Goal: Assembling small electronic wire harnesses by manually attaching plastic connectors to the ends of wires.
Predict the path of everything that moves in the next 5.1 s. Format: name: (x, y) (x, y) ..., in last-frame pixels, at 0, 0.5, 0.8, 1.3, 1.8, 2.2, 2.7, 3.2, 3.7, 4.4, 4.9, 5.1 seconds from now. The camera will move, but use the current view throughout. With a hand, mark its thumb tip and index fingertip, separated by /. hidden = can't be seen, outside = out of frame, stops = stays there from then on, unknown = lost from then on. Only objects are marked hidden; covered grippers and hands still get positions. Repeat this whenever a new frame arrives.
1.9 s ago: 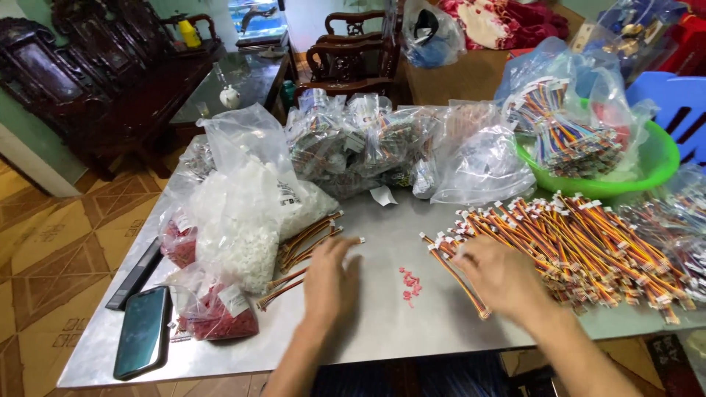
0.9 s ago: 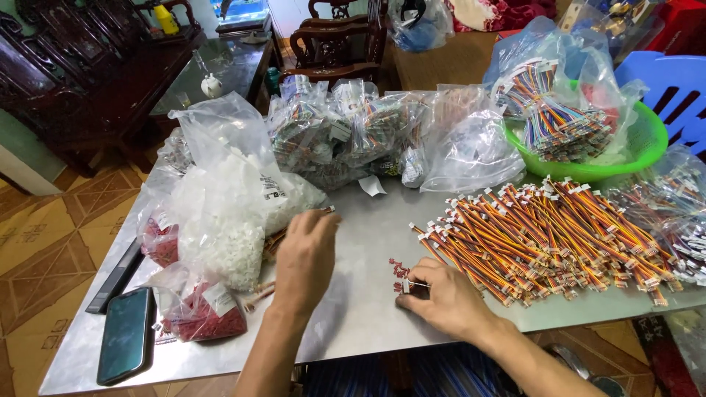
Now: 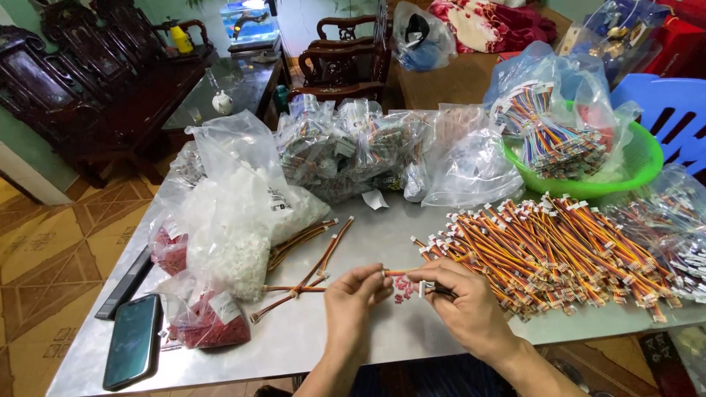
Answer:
small black insertion tool with white tip: (432, 288) (426, 289) (425, 287) (420, 291) (425, 280) (421, 287) (412, 288) (429, 279) (428, 278) (426, 278) (432, 282) (423, 287)
orange wire harness with white connectors: (406, 272) (410, 281) (407, 284) (403, 286) (407, 282) (408, 286) (407, 291) (406, 280) hidden hidden hidden hidden
orange wire harness with white connectors: (302, 289) (302, 289) (302, 289) (302, 289) (302, 289) (302, 289) (302, 289) (302, 289) (301, 288) (345, 255) (393, 274) (397, 277)
left hand: (381, 275)/(380, 267) (393, 283)/(394, 276) (400, 285)/(399, 278) (397, 285)/(397, 279) (398, 284)/(397, 278) (402, 286)/(403, 279) (405, 291)/(406, 284) (389, 279)/(392, 273) (342, 280)/(338, 282) (353, 258)/(357, 255) (390, 281)/(394, 271) (394, 282)/(396, 276)
right hand: (432, 293)/(408, 274) (424, 290)/(407, 273) (403, 289)/(398, 274) (403, 289)/(394, 277) (404, 293)/(409, 281) (418, 287)/(439, 303) (414, 293)/(428, 307) (420, 290)/(425, 284) (419, 285)/(413, 286) (427, 283)/(414, 275) (414, 284)/(408, 269) (424, 290)/(406, 275)

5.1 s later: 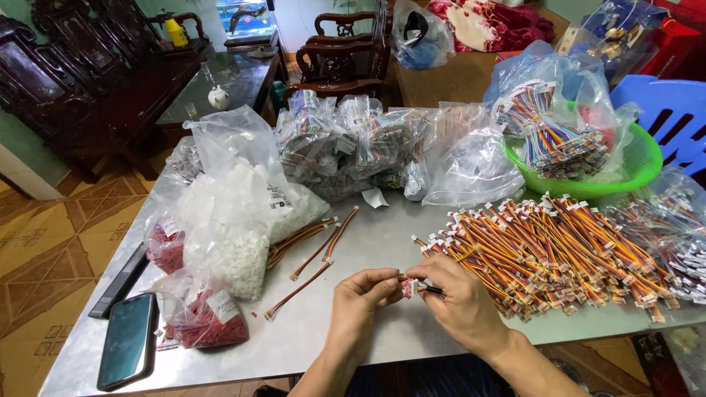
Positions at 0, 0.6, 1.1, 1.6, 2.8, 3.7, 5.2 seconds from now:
small black insertion tool with white tip: (425, 287) (417, 289) hidden hidden (433, 267) (423, 284) hidden
orange wire harness with white connectors: (408, 278) (401, 283) (405, 283) (425, 262) hidden hidden hidden
orange wire harness with white connectors: (299, 288) (299, 288) (299, 288) (299, 288) (348, 262) (405, 278) (462, 269)
left hand: (395, 281)/(397, 275) (395, 282)/(396, 273) (403, 286)/(403, 280) (378, 278)/(376, 268) (358, 253)/(365, 248) (394, 277)/(397, 269) (371, 271)/(354, 238)
right hand: (425, 290)/(408, 274) (396, 299)/(392, 272) (410, 286)/(422, 300) (431, 273)/(433, 265) (439, 273)/(421, 265) (426, 286)/(405, 271) (448, 251)/(447, 252)

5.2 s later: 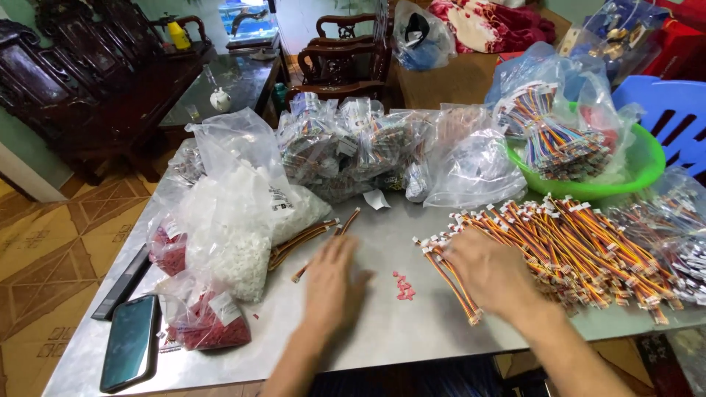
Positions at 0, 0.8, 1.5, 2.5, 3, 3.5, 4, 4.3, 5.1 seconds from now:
small black insertion tool with white tip: hidden (424, 281) (426, 274) (429, 277) (417, 289) (417, 288) (407, 282) (405, 281) (439, 262)
orange wire harness with white connectors: (349, 223) (362, 250) (384, 245) (395, 267) (399, 278) (397, 282) (400, 280) (397, 278) hidden
orange wire harness with white connectors: (312, 260) (312, 260) (312, 260) (312, 260) (312, 260) (312, 260) (312, 260) (312, 260) (330, 267)
left hand: (372, 272)/(356, 240) (362, 262)/(361, 243) (373, 249)/(386, 240) (376, 273)/(377, 267) (393, 282)/(393, 274) (395, 281)/(394, 276) (400, 282)/(400, 278) (399, 281)/(398, 276) (358, 264)/(356, 257)
right hand: (449, 252)/(449, 253) (424, 284)/(418, 281) (425, 279)/(416, 273) (429, 281)/(408, 270) (423, 289)/(401, 274) (400, 292)/(391, 273) (410, 282)/(424, 295) (408, 282)/(420, 293) (441, 269)/(427, 260)

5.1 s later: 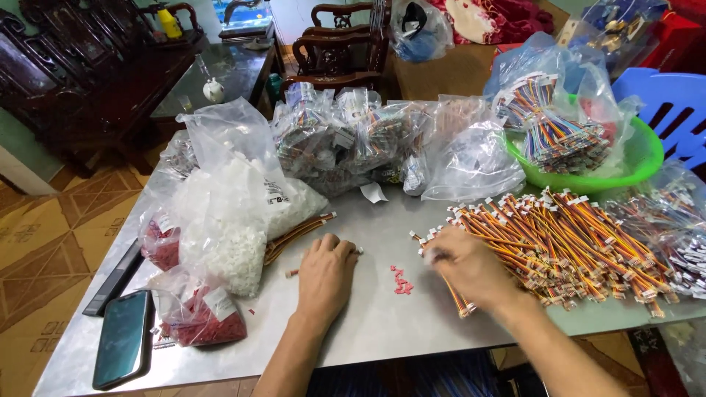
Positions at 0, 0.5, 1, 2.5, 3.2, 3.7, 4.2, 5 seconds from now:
small black insertion tool with white tip: (436, 256) (406, 275) (428, 262) (404, 272) (413, 268) (419, 266) (419, 270) (424, 271)
orange wire harness with white connectors: (325, 261) (326, 275) (368, 211) (397, 272) (482, 251) hidden hidden hidden
orange wire harness with white connectors: hidden hidden hidden hidden (294, 231) (329, 259) (334, 259) (379, 247)
orange wire harness with white connectors: hidden hidden hidden hidden (288, 228) (308, 251) stops
orange wire harness with white connectors: hidden hidden hidden hidden (282, 233) (302, 263) (295, 265) (295, 265)
left hand: (354, 258)/(352, 252) (355, 262)/(355, 255) (362, 239)/(366, 239) (394, 271)/(395, 263) (332, 258)/(311, 223) (340, 264)/(335, 245) (355, 266)/(356, 265) (353, 242)/(356, 234)
right hand: (437, 263)/(424, 254) (415, 276)/(409, 270) (433, 267)/(411, 253) (406, 272)/(416, 283) (463, 228)/(476, 237) (423, 269)/(413, 268) (433, 274)/(414, 264) (422, 272)/(408, 252)

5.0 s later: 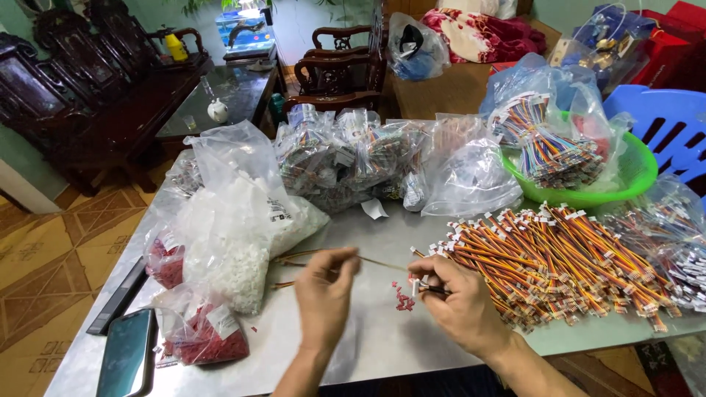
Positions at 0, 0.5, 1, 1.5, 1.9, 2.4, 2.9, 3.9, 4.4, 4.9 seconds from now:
small black insertion tool with white tip: (425, 288) (417, 293) (417, 288) (410, 288) (489, 239) (413, 285) (431, 275) (420, 292) (410, 288) (423, 275)
orange wire harness with white connectors: (381, 264) (401, 287) (400, 285) (402, 285) (499, 270) hidden hidden hidden hidden hidden
orange wire harness with white connectors: (300, 265) (300, 265) (300, 265) (300, 265) (317, 265) (327, 265) (327, 261) (394, 286) (391, 286) (399, 271)
left hand: (355, 260)/(357, 252) (394, 285)/(392, 279) (392, 285)/(391, 280) (399, 287)/(398, 281) (340, 270)/(350, 257) (350, 269)/(351, 263) (347, 244)/(351, 237) (397, 283)/(398, 277) (395, 284)/(396, 280) (391, 277)/(392, 269)
right hand: (423, 288)/(409, 269) (412, 293)/(400, 281) (411, 292)/(414, 294) (407, 287)/(421, 300) (476, 240)/(498, 255) (409, 295)/(400, 292) (435, 278)/(421, 272) (410, 289)/(398, 279) (410, 286)/(425, 299) (402, 289)/(415, 263)

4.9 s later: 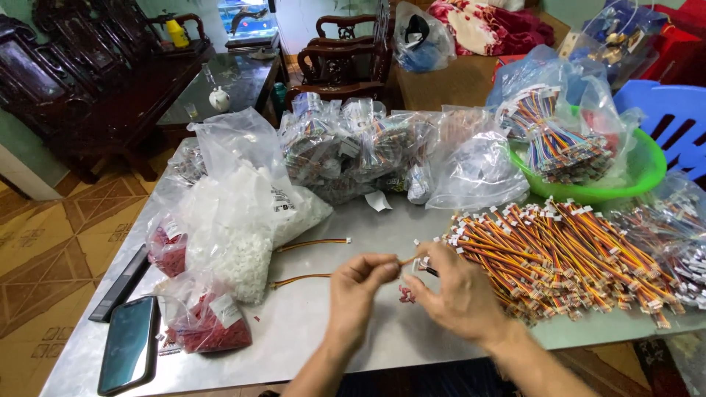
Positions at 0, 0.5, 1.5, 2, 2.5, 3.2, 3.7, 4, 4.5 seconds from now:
small black insertion tool with white tip: (427, 267) (510, 232) (425, 287) (409, 275) (419, 269) (418, 274) (415, 282) (415, 283) (417, 277)
orange wire harness with white connectors: (409, 261) (524, 254) hidden hidden hidden hidden hidden hidden hidden
orange wire harness with white connectors: (308, 276) (313, 281) (329, 240) (376, 254) (366, 237) (384, 249) (382, 274) (376, 278) (381, 274)
left hand: (395, 268)/(396, 260) (346, 277)/(354, 279) (326, 235)/(326, 225) (338, 253)/(340, 248) (337, 251)/(337, 244) (367, 264)/(368, 257) (390, 273)/(391, 266) stops
right hand: (406, 280)/(419, 254) (483, 243)/(511, 224) (432, 293)/(420, 290) (409, 281)/(398, 281) (420, 273)/(405, 266) (419, 276)/(402, 270) (420, 284)/(398, 268) (409, 285)/(395, 272) (409, 274)/(418, 288)

